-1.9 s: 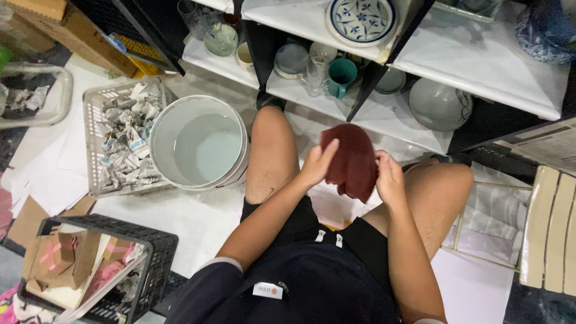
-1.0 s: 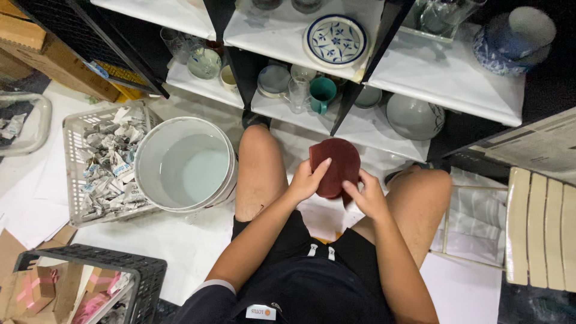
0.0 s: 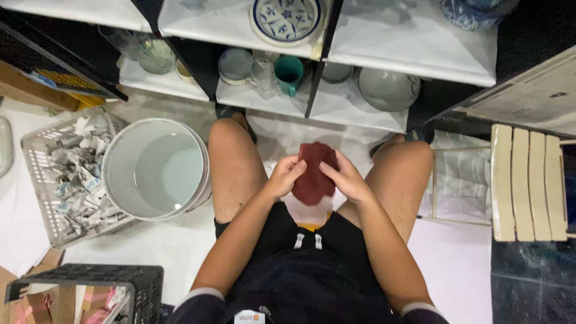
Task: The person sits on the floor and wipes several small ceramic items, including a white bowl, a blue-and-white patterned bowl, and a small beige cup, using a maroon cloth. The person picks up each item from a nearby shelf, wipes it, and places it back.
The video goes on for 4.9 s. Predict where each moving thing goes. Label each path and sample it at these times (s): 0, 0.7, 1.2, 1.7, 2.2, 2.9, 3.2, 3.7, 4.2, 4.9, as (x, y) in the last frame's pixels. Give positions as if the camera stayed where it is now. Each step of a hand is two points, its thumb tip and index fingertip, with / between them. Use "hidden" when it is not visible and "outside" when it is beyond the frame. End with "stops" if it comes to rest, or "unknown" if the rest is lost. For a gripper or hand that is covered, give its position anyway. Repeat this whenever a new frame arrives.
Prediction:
maroon cloth: (315, 173) (320, 158) (320, 166) (327, 172) (330, 175) (321, 173) (325, 177) (334, 151) (322, 169) (326, 166)
left hand: (304, 162)/(313, 162) (313, 155)/(311, 145) (307, 158)/(310, 157) (318, 165)/(316, 172) (320, 176)/(320, 178) (360, 208)/(393, 200) (375, 246)/(398, 217) (320, 167)/(319, 149) (318, 159)/(318, 153) (318, 161)/(316, 148)
right hand: (323, 162)/(321, 146) (326, 151)/(326, 138) (326, 156)/(330, 144) (331, 165)/(331, 156) (333, 168)/(336, 161) (332, 165)/(328, 155) (339, 163)/(333, 154) (332, 167)/(344, 150) (336, 158)/(337, 159) (330, 165)/(332, 160)

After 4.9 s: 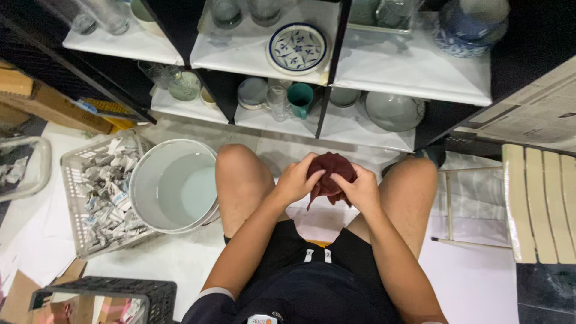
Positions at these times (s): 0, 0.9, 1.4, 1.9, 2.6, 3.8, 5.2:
maroon cloth: (330, 176) (317, 154) (315, 172) (327, 163) (322, 169) (326, 173) (325, 167)
left hand: (322, 171)/(320, 158) (305, 160)/(301, 139) (305, 163)/(299, 161) (307, 171)/(319, 156) (309, 158)/(315, 149) (321, 163)/(312, 163) (311, 165)/(318, 152)
right hand: (334, 176)/(336, 171) (327, 172)/(333, 154) (344, 171)/(333, 147) (331, 174)/(332, 157) (336, 167)/(332, 163) (335, 169)/(337, 164) (333, 169)/(338, 155)

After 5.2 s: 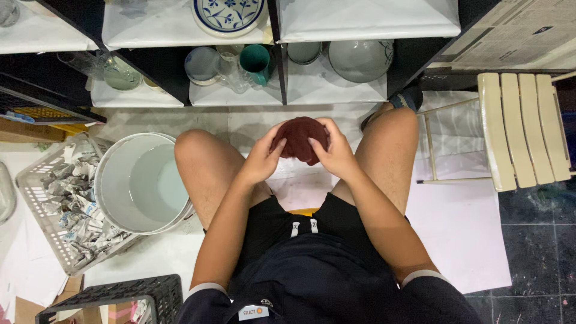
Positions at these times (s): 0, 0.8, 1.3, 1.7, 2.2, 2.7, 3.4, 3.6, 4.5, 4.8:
maroon cloth: (301, 140) (313, 135) (303, 139) (303, 145) (304, 144) (300, 137) (307, 148) (307, 147) (269, 129) (295, 148)
small white bowl: hidden (309, 147) (300, 150) (293, 152) (293, 157) (293, 158) (294, 161) (294, 161) (308, 135) (333, 91)
left hand: (285, 140)/(291, 124) (290, 147)/(291, 122) (291, 138)/(290, 137) (286, 136)/(285, 134) (292, 138)/(280, 140) (286, 138)/(283, 134) (296, 141)/(284, 144) (292, 142)/(289, 143) (287, 137)/(286, 137) (290, 139)/(287, 147)
right hand: (310, 139)/(312, 124) (324, 124)/(323, 118) (306, 140)/(317, 133) (311, 135)/(311, 128) (307, 141)/(314, 133) (310, 141)/(318, 133) (311, 141)/(325, 149) (317, 142)/(325, 150) (313, 147)/(316, 133) (338, 104)/(337, 102)

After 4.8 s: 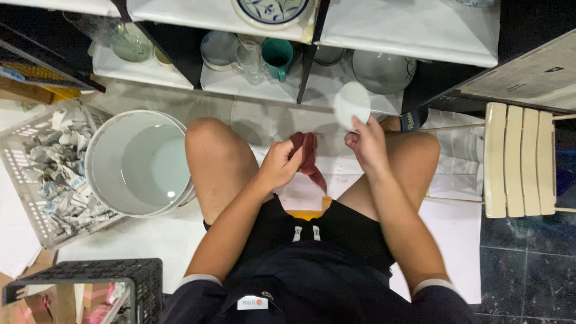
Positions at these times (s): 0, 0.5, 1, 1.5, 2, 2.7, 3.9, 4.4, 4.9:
maroon cloth: (308, 157) (303, 144) (310, 154) (312, 165) (291, 148) (252, 155) (221, 190) (254, 171) (261, 122)
small white bowl: (352, 105) (342, 68) (341, 72) (340, 76) (342, 53) stops
small blue-and-white patterned bowl: (220, 49) (220, 49) (220, 49) (220, 49) (220, 49) (228, 68) (139, 134) (150, 106) (314, 132)
left hand: (305, 149)/(300, 156) (315, 158)/(306, 161) (317, 163)/(306, 166) (322, 169)/(311, 172) (295, 152)/(294, 161) (252, 157)/(261, 165) (210, 185)/(227, 190) (243, 164)/(260, 154) (286, 131)/(284, 139)
right hand: (355, 119)/(353, 116) (338, 71)/(339, 73) (334, 78)/(337, 72) (336, 77)/(348, 70) (299, 95)/(294, 105) (238, 77)/(228, 91) (173, 127)/(176, 117) (186, 107)/(200, 120) (331, 140)/(327, 160)

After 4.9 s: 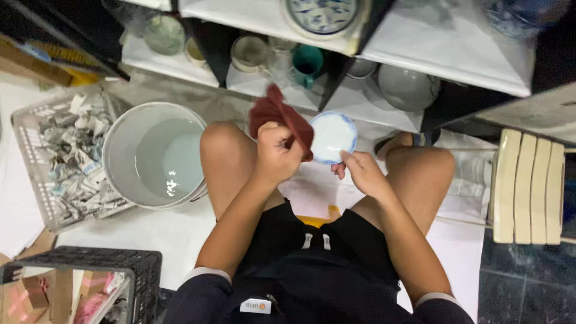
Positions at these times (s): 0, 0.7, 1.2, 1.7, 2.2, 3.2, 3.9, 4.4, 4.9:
maroon cloth: (281, 120) (340, 133) (329, 132) (323, 137) (385, 130) (317, 163) (312, 167) (336, 135) (336, 140)
small blue-and-white patterned bowl: (332, 137) (312, 140) (306, 140) (309, 159) (313, 149) hidden hidden hidden hidden
left hand: (304, 133)/(301, 140) (363, 203)/(333, 185) (310, 137)/(308, 125) (316, 139)/(318, 136) (311, 138)/(321, 129) (325, 154)/(331, 142) (313, 170)/(316, 162) (330, 148)/(331, 114) (325, 135)/(330, 122)
right hand: (345, 146)/(338, 165) (340, 158)/(336, 147) (339, 156)/(332, 148) (348, 137)/(342, 130) (469, 107)/(449, 90) (337, 129)/(338, 121) (335, 151)/(326, 149) (349, 145)/(348, 126) (345, 137)/(346, 129)

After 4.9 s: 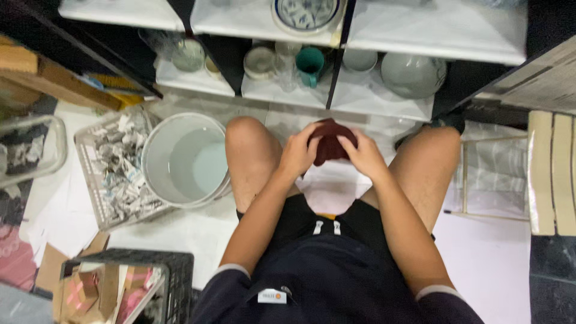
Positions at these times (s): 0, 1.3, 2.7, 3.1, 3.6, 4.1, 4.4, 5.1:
left hand: (318, 136)/(322, 124) (325, 140)/(324, 134) (311, 134)/(314, 129) (329, 156)/(329, 140) (324, 141)/(314, 114) (322, 153)/(326, 143) (315, 138)/(314, 139) (320, 145)/(314, 138)
right hand: (340, 138)/(342, 131) (346, 141)/(343, 134) (337, 146)/(336, 138) (339, 148)/(346, 139) (349, 137)/(348, 129) (336, 149)/(355, 141) (346, 142)/(345, 134) (333, 153)/(341, 150)

